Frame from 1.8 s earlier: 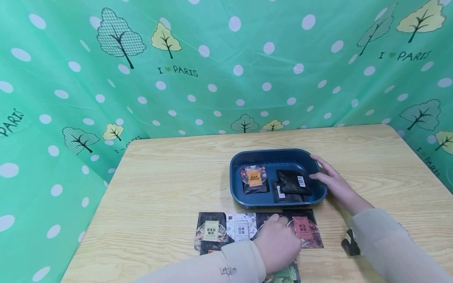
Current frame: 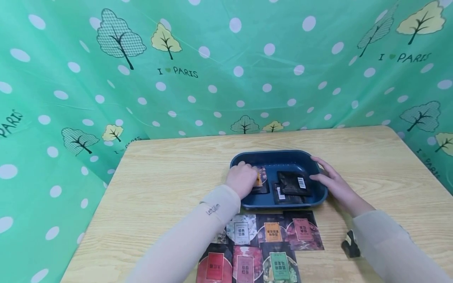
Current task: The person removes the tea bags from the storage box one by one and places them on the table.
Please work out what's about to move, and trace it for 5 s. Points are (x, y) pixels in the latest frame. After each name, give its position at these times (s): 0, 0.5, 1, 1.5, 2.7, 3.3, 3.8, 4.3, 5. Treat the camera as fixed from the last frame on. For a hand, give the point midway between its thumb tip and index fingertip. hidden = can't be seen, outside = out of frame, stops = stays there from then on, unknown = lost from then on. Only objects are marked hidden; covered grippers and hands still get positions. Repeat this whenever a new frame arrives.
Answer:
purple tea bag with orange label: (260, 180) (260, 180) (260, 180) (260, 179) (266, 169) (282, 167) (304, 187) (324, 220) (321, 259)
left hand: (251, 176) (250, 179) (251, 179) (253, 180) (263, 162) (277, 160) (299, 179) (319, 208) (317, 246)

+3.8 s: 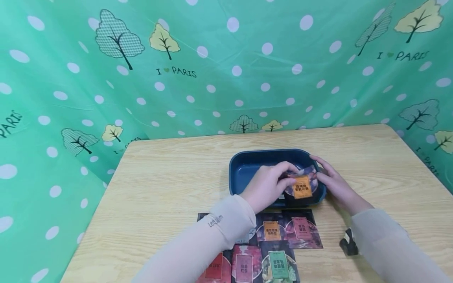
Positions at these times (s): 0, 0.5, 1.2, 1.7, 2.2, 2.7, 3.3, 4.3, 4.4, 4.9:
purple tea bag with orange label: (302, 186) (321, 218) (318, 257) (313, 265) (312, 268) (310, 267) stops
left hand: (297, 177) (317, 206) (315, 245) (307, 255) (305, 259) (298, 258) (300, 256) (293, 191) (291, 189) (293, 186)

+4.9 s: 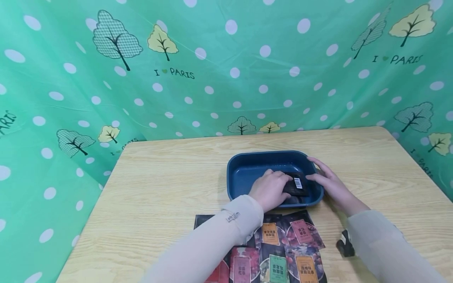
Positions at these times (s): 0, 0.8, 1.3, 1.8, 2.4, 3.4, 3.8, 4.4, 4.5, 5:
black tea bag with pale pink label: (295, 184) (293, 184) (293, 182) (293, 180) (295, 179) (259, 180) (237, 186) (208, 208) (206, 211) (193, 226)
left hand: (291, 187) (287, 187) (288, 186) (285, 179) (284, 182) (250, 174) (225, 177) (198, 202) (195, 204) (184, 220)

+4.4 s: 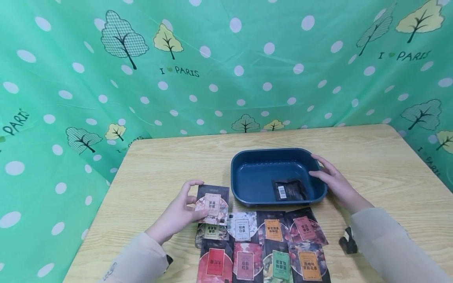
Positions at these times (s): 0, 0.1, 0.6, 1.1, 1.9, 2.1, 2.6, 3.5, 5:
black tea bag with pale pink label: (212, 204) (210, 206) (197, 221) (192, 230) (191, 229) (191, 229) (192, 229) (197, 222) (197, 222)
left hand: (203, 198) (200, 201) (189, 215) (184, 224) (182, 224) (181, 223) (182, 224) (226, 192) (283, 190)

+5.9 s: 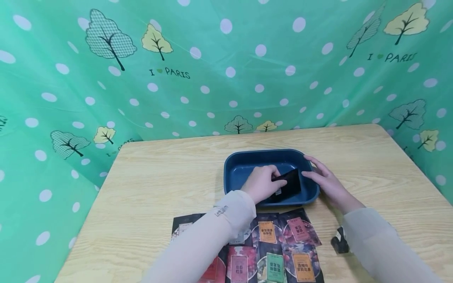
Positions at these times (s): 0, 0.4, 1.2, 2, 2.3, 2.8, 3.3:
black tea bag with barcode: (286, 186) (277, 181) (256, 178) (213, 209) (199, 232) (179, 263) (179, 265)
left hand: (282, 182) (273, 173) (253, 172) (207, 199) (193, 221) (177, 253) (177, 256)

